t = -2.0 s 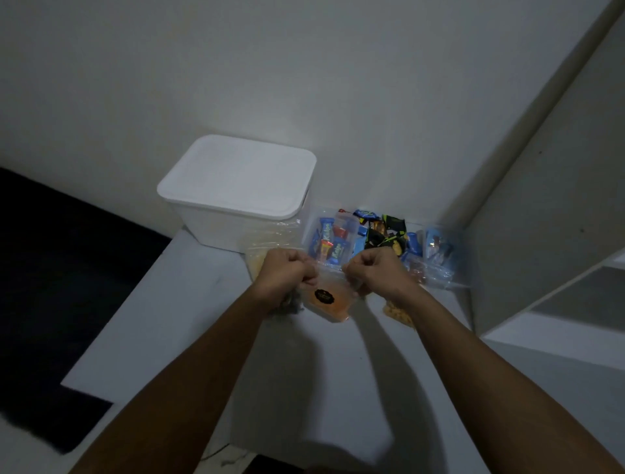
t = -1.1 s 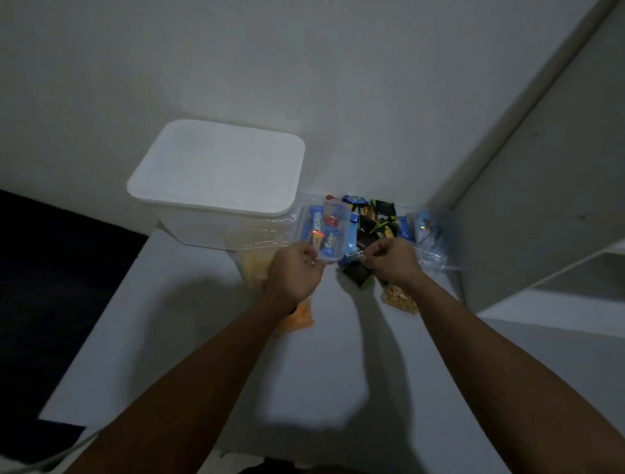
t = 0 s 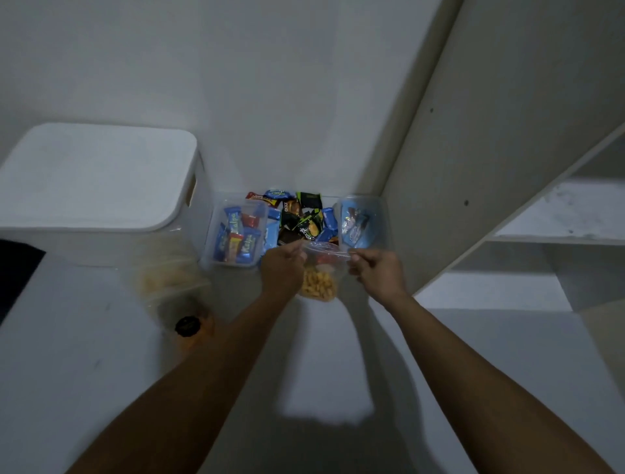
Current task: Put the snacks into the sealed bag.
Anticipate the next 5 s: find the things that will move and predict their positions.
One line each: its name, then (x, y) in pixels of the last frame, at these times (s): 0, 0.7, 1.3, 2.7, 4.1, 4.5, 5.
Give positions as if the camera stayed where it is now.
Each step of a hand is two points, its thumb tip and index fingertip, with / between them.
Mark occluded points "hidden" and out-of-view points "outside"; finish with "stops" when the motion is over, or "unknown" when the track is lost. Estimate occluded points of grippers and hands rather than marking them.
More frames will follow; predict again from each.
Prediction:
zip bag of golden-brown snack bites: (320, 276) (272, 256) (268, 252) (277, 260) (257, 257) (264, 256) (233, 318)
left hand: (297, 252)/(299, 241) (245, 228)/(243, 222) (252, 217)/(244, 215) (267, 227)/(265, 222) (236, 225)/(240, 230) (230, 248)/(224, 230) (204, 311)/(192, 313)
right hand: (354, 258)/(348, 254) (301, 223)/(299, 227) (293, 214)/(293, 218) (277, 221)/(279, 228) (271, 230)/(275, 230) (273, 231)/(270, 243) (247, 293)/(248, 297)

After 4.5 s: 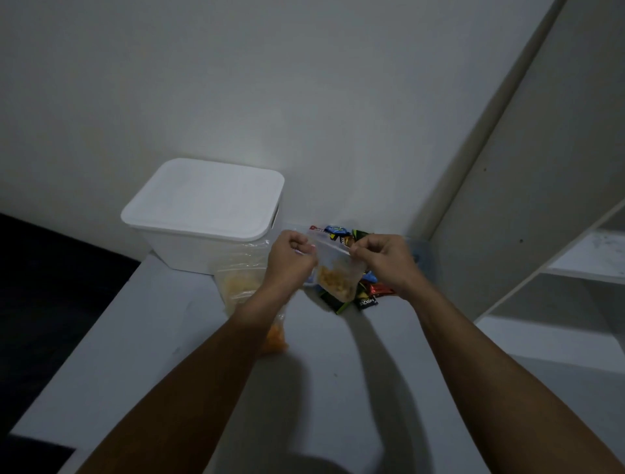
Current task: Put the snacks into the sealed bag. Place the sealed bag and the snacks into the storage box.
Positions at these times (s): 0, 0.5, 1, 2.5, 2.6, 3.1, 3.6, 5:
zip bag of golden-brown snack bites: (336, 273) (299, 326) (271, 347) stops
white storage box lid: (207, 197) (207, 197) (207, 197) (200, 174) (198, 169) (189, 189) (129, 283) (173, 370)
left hand: (314, 260)/(312, 244) (282, 312)/(275, 310) (231, 312)/(233, 308) (137, 209)/(132, 211) (133, 206)/(128, 209) (95, 183)/(94, 198) (33, 267)/(32, 293) (175, 317)/(178, 297)
right hand: (353, 249)/(349, 258) (319, 301)/(320, 305) (284, 307)/(287, 308) (233, 178)/(238, 185) (230, 172)/(234, 180) (241, 212)/(253, 200) (176, 287)/(191, 286) (249, 306)/(256, 292)

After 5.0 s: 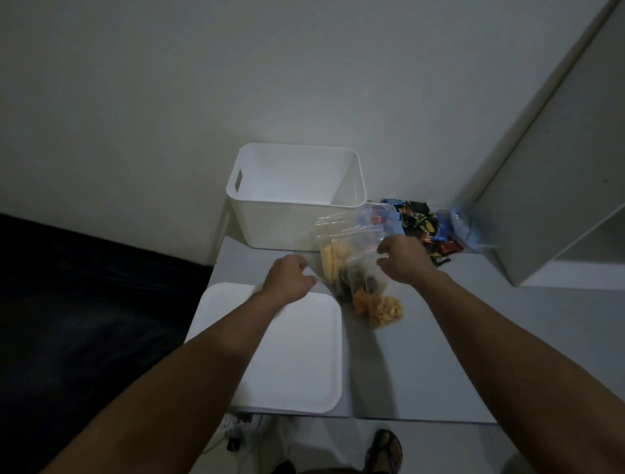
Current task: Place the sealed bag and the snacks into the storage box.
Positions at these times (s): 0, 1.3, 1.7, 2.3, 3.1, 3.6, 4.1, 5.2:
zip bag of orange snacks: (363, 295) (341, 155) (326, 180) (345, 185) stops
zip bag of golden-brown snack bites: (387, 303) (365, 158) (356, 177) (346, 200) (346, 200) (346, 200) (346, 200) hidden
zip bag of pale yellow snacks: (334, 254) (334, 254) (334, 254) (334, 254) (339, 254) (334, 220) (316, 169) (333, 204)
zip bag of dark snacks: (347, 281) (347, 281) (347, 281) (347, 281) (357, 275) (389, 212) (350, 165) (357, 190)
left hand: (316, 278)/(305, 263) (331, 135)/(328, 138) (320, 171)/(319, 173) (333, 167)/(330, 173) (334, 226)/(331, 214) (340, 169)/(336, 172) (319, 132)/(319, 135) (333, 179)/(328, 193)
right hand: (379, 262)/(377, 251) (376, 124)/(363, 114) unknown

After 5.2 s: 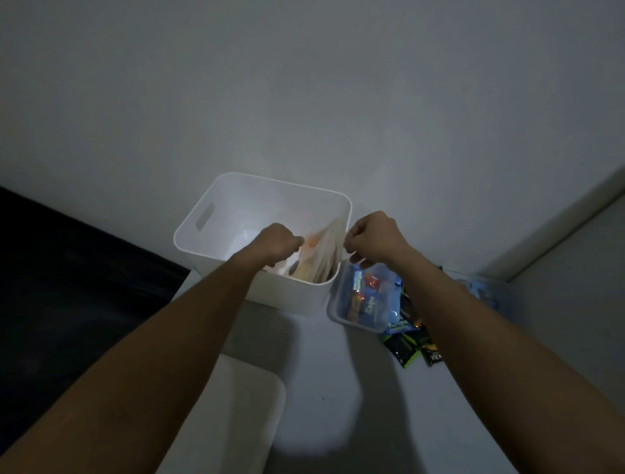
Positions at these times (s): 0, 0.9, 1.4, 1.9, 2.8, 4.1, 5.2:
clear tub of light blue packets: (483, 293) (482, 312) (465, 307) (374, 272) (406, 243) (259, 244) (241, 235)
clear tub of blue and red snack bars: (365, 296) (365, 296) (365, 296) (365, 296) (411, 287) (253, 271) hidden
left hand: (302, 240)/(295, 254) (467, 331)/(462, 335) (464, 325)/(457, 320) (368, 280)/(352, 274) (408, 244)/(393, 253) (239, 229)/(232, 227) (346, 215)/(343, 199)
right hand: (352, 245)/(350, 248) (508, 335)/(513, 338) (508, 320)/(516, 323) (404, 292)/(409, 293) (448, 261)/(446, 262) (266, 250)/(267, 254) (379, 231)/(373, 227)

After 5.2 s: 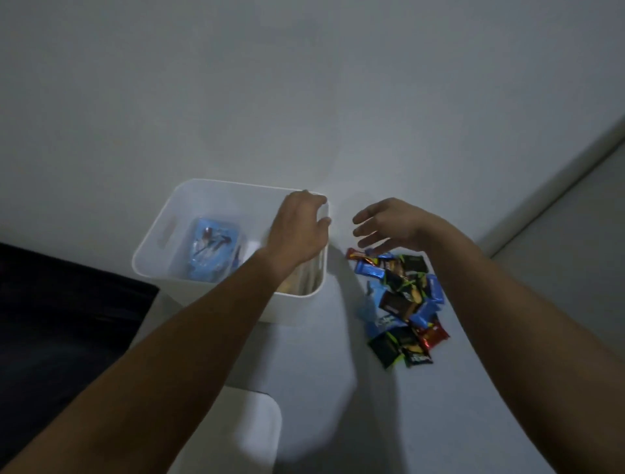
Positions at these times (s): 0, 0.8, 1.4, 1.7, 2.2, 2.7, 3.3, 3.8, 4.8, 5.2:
handful of blue and black snack packets: (381, 332) (391, 315) (393, 320) (396, 336) (389, 320) (365, 233) (256, 240) (261, 263) stops
handful of mixed snack packets: (420, 327) (420, 323) (427, 323) (421, 331) (428, 320) (405, 235) (279, 236) (272, 263) stops
left hand: (326, 219)/(320, 201) (394, 342)/(393, 307) (383, 325)/(381, 329) (409, 368)/(401, 325) (395, 343)/(383, 330) (372, 256)/(364, 241) (261, 260)/(251, 250) (245, 255)/(248, 252) (407, 335)/(402, 280) (400, 333)/(397, 281)
right hand: (362, 232)/(354, 228) (420, 344)/(411, 307) (423, 330)/(426, 317) (421, 349)/(416, 318) (435, 328)/(436, 317) (410, 255)/(413, 240) (282, 247)/(285, 235) (287, 234)/(284, 219) (434, 309)/(433, 280) (410, 312)/(412, 275)

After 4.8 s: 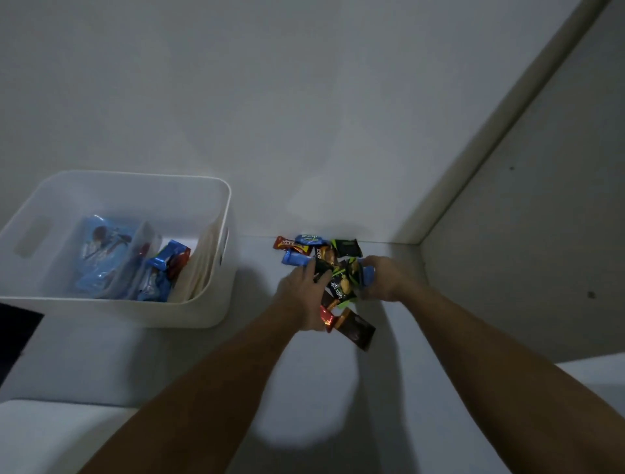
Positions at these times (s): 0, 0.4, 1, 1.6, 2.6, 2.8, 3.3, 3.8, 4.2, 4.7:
handful of red and black snack packets: (330, 301) (326, 298) (320, 304) (253, 227) (163, 275) stops
handful of black-green and blue snack packets: (359, 274) (353, 268) (366, 273) (305, 198) (169, 253) stops
bunch of brown, blue and orange snack packets: (316, 250) (316, 250) (316, 250) (316, 250) (316, 250) (316, 250) (316, 250) (321, 266) stops
left hand: (330, 327)/(327, 268) (329, 325)/(328, 268) (319, 312)/(322, 300) (246, 251)/(254, 228) (156, 240)/(156, 226) (227, 233)/(225, 224) (302, 298)/(301, 278) (286, 293)/(294, 275) (302, 274)/(307, 241) (315, 278)/(314, 238)
right hand: (358, 297)/(361, 265) (339, 301)/(343, 261) (366, 301)/(361, 281) (295, 229)/(292, 202) (209, 215)/(207, 208) (266, 222)/(269, 219) (346, 320)/(353, 300) (337, 296)/(339, 271) (330, 286)/(333, 242) (332, 286)/(327, 246)

